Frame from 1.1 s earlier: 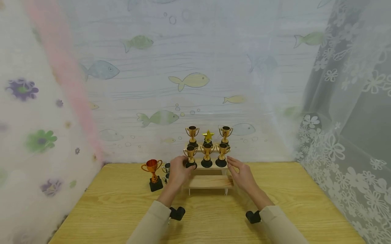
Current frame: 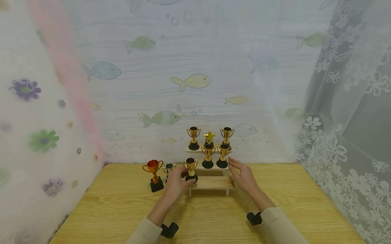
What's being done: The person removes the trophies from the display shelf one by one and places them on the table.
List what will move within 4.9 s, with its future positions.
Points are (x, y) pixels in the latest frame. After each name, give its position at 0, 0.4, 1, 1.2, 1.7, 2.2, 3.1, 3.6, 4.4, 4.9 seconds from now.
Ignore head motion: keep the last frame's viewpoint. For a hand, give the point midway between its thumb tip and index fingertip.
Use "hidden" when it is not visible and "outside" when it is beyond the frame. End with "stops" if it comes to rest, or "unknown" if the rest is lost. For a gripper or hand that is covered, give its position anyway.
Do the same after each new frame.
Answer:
small gold cup trophy with black base: (191, 170) (190, 175) (188, 182) (185, 184) (180, 189) (180, 194) (180, 197) (181, 201) stops
left hand: (192, 177) (191, 183) (188, 190) (186, 191) (181, 195) (181, 200) (178, 201) (176, 192) (189, 180) (200, 169)

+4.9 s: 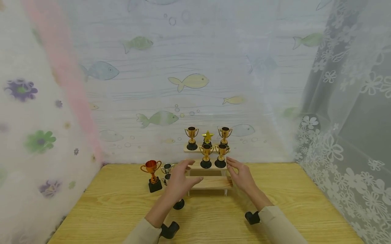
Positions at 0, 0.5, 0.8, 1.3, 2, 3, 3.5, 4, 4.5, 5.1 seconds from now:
left hand: (198, 169) (204, 160) (205, 159) (205, 160) (205, 160) (205, 162) (206, 162) (205, 162) (204, 164) (201, 167)

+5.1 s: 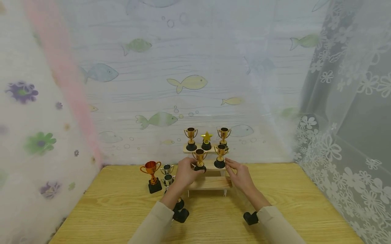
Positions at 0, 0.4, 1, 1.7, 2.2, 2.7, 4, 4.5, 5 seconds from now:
small gold cup trophy with black base: (200, 161) (200, 165) (205, 174) (208, 185) (210, 191) (215, 194) (231, 201) stops
left hand: (201, 167) (201, 172) (206, 181) (209, 193) (210, 199) (216, 201) (231, 208) (231, 210) (223, 202)

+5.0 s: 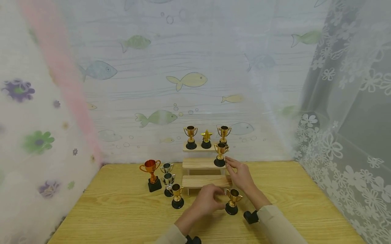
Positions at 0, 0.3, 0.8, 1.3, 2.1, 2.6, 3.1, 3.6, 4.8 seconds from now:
small gold cup trophy with black base: (220, 155) (220, 155) (220, 155) (220, 155) (220, 155) (220, 155) (218, 156) (216, 160) (216, 178)
left hand: (223, 201) (218, 184) (214, 164) (215, 161) (219, 160) (219, 159) (217, 162) (215, 167) (216, 184)

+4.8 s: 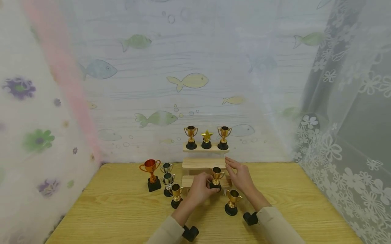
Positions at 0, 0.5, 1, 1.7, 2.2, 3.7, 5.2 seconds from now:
small gold cup trophy with black base: (216, 179) (215, 183) (216, 190) (220, 202) (224, 210) (228, 217) (228, 217)
left hand: (215, 185) (215, 190) (215, 197) (218, 210) (222, 219) (224, 216) (197, 159)

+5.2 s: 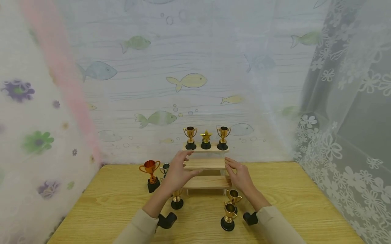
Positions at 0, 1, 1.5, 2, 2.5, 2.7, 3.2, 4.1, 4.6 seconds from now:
small gold cup trophy with black base: (191, 138) (191, 138) (190, 137) (190, 138) (190, 138) (190, 138) (190, 139) (192, 145) (198, 152)
left hand: (196, 160) (188, 139) (189, 143) (190, 144) (190, 144) (190, 144) (190, 146) (194, 153) (200, 159)

